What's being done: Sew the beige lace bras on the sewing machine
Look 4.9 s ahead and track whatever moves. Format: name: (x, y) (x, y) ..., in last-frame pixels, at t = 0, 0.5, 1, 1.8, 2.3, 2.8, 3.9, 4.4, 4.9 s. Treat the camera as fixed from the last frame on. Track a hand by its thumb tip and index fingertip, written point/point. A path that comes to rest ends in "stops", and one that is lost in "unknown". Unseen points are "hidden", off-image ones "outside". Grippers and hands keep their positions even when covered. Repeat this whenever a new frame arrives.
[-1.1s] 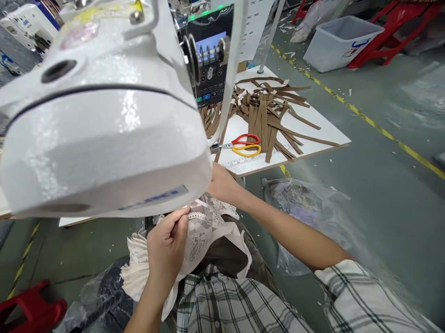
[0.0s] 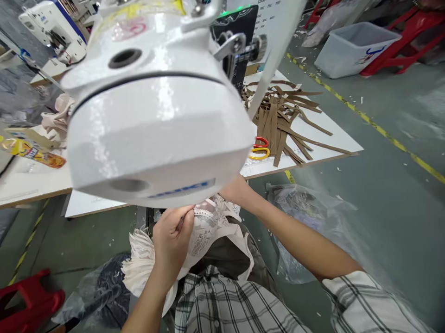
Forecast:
beige lace bra: (207, 231) (206, 230) (209, 227) (209, 225) (206, 225) (204, 229) (208, 317) (210, 296) (213, 256)
left hand: (189, 212)/(195, 205) (190, 210)/(195, 203) (189, 210)/(195, 203) (187, 210)/(191, 203) (184, 210)/(187, 204) (189, 215)/(186, 210) (195, 269)/(206, 244) (171, 278)/(175, 249) unknown

